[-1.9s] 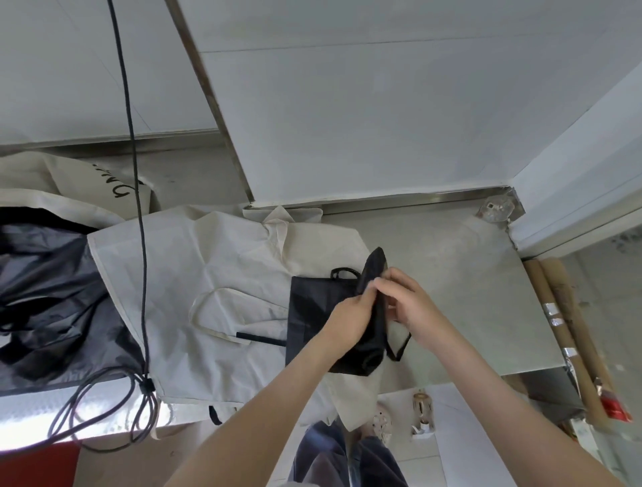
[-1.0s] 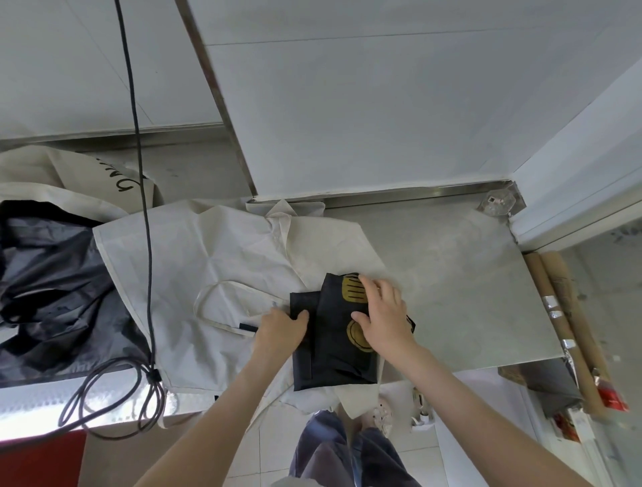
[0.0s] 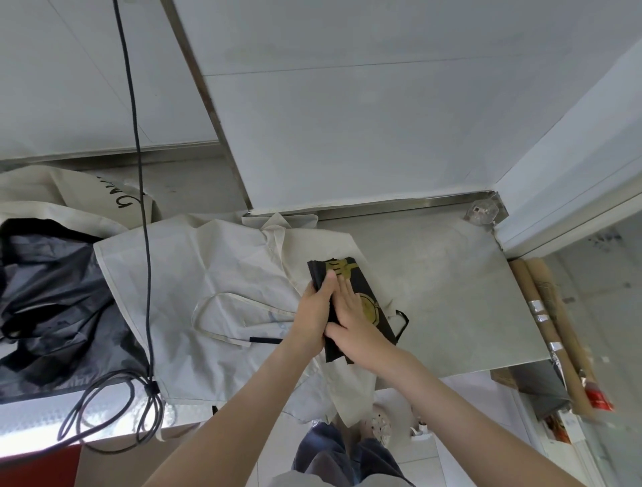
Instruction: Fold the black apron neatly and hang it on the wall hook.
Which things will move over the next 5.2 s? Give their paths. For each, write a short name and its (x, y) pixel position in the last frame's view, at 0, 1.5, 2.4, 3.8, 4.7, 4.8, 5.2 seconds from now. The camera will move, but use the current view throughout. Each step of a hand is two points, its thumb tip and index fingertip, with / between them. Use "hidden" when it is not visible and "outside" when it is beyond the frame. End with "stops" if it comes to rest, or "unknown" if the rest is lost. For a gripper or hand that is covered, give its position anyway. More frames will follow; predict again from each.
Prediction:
black apron with gold utensil print: (353, 306) (364, 279) (353, 319) (394, 311) (374, 263) (375, 257) (362, 242)
left hand: (329, 272)/(342, 279) (347, 280)/(354, 267) (357, 351)/(349, 334) (349, 308)/(384, 292) (346, 241)/(354, 256) (348, 239)/(357, 254) (334, 222)/(346, 225)
right hand: (326, 318)/(331, 272) (383, 278)/(378, 263) (390, 350)/(373, 321) (396, 285)/(399, 298) (369, 246)/(362, 257) (360, 245)/(357, 259) (398, 257)/(395, 277)

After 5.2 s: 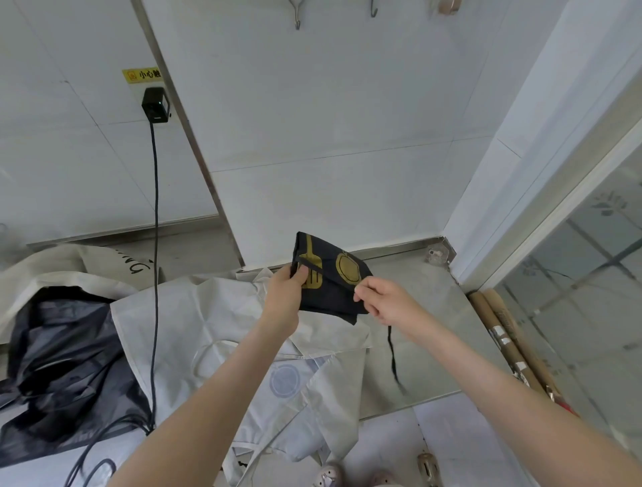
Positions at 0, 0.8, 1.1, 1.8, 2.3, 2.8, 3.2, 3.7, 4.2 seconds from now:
black apron with gold utensil print: (329, 278) (335, 280) (333, 289) (317, 296) (332, 322) (344, 334) (343, 358) (351, 362) (357, 364)
left hand: (306, 264)/(316, 267) (305, 270)/(317, 265) (299, 281)/(308, 278) (298, 290)/(298, 279) (316, 329)/(300, 314) (343, 317)/(343, 318) (365, 332)/(363, 336) (376, 335)/(383, 347) (401, 354)/(400, 371)
right hand: (358, 287)/(356, 302) (373, 270)/(350, 275) (371, 268)/(346, 275) (360, 304)/(360, 321) (358, 298)/(360, 312) (353, 320)/(353, 329) (392, 350)/(393, 362) (438, 388)/(437, 399) (401, 357)/(395, 345)

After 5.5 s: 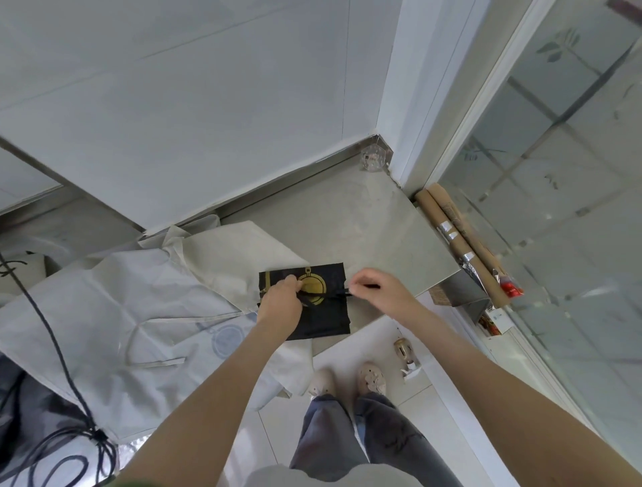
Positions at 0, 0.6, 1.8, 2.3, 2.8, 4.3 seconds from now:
black apron with gold utensil print: (307, 301) (307, 303) (314, 302) (305, 291) (309, 287) (308, 280)
left hand: (288, 290)/(295, 284) (286, 284)/(290, 296) (322, 278)/(320, 259) (327, 276)/(330, 279) (322, 258)/(334, 268) (316, 252)/(327, 256)
right hand: (353, 287)/(349, 288) (355, 280)/(362, 294) (348, 288)/(339, 295) (337, 275)/(328, 269) (342, 264)/(332, 253) (344, 260)/(332, 253)

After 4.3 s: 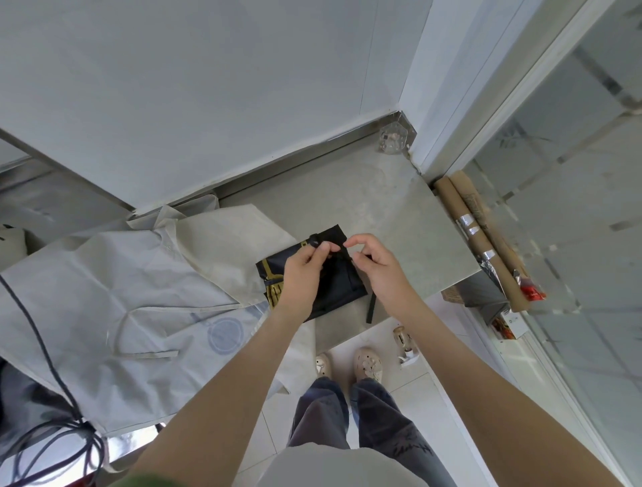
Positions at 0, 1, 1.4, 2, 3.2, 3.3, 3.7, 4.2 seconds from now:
black apron with gold utensil print: (315, 275) (304, 283) (300, 282) (303, 287) (303, 272) stops
left hand: (325, 245)/(337, 250) (321, 254)/(332, 271) (335, 260)/(337, 276) (326, 259)/(336, 265) (335, 257)/(332, 254) (334, 259)/(329, 260) (321, 268)/(313, 272) (297, 272)/(295, 275)
right hand: (356, 255)/(342, 247) (341, 265)/(328, 266) (346, 268)/(329, 245) (343, 263)/(338, 250) (342, 259)/(334, 251) (342, 261)/(334, 256) (347, 256)/(352, 247) (352, 256)/(371, 249)

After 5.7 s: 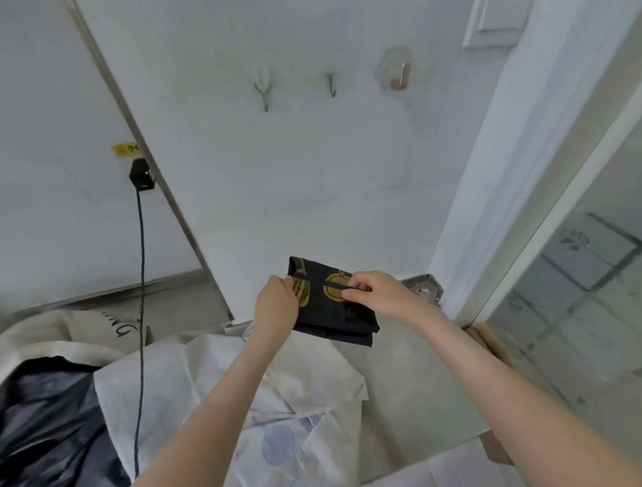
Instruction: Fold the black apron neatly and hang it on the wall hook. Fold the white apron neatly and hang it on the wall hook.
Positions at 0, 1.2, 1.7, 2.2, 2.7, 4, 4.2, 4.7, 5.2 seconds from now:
black apron with gold utensil print: (330, 300) (275, 155) (279, 175) (273, 177) stops
white apron with COOKING print: (246, 412) (246, 412) (246, 412) (246, 412) (246, 412) (248, 435) (286, 435) (384, 425) (414, 360)
left hand: (282, 277)/(284, 290) (246, 92)/(242, 105) (244, 111)/(248, 117) (218, 175)/(225, 167) (241, 304)/(239, 301) (302, 334)/(311, 328) (332, 318)/(342, 319) (385, 267)/(354, 282) (330, 246)/(327, 265)
right hand: (340, 294)/(348, 300) (276, 99)/(289, 115) (270, 112)/(279, 124) (307, 176)/(319, 164) (294, 285)/(300, 262) (349, 339)/(356, 327) (373, 338)/(385, 351) (432, 290)/(426, 303) (454, 246)/(453, 232)

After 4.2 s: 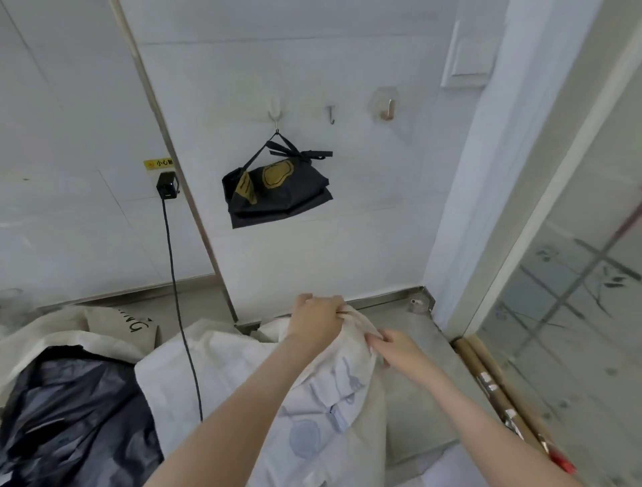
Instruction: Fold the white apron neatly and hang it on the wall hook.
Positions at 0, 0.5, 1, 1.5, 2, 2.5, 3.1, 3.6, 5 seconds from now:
white apron with COOKING print: (281, 407) (371, 397) (401, 340) (364, 346) (340, 371) (341, 373) (338, 381) (351, 391) hidden
left hand: (328, 314)/(336, 315) (373, 266)/(345, 278) (327, 247)/(324, 265) (310, 255)/(284, 267) (287, 269)/(264, 287) (268, 285)/(261, 294) (227, 299)/(238, 299) (349, 331)/(335, 272) (477, 405)/(488, 382)
right hand: (365, 336)/(374, 348) (417, 292)/(411, 304) (434, 252)/(433, 240) (441, 243)/(421, 243) (422, 259)/(418, 264) (444, 279)/(421, 268) (429, 285)/(413, 270) (401, 279)/(401, 284) (564, 361)/(543, 359)

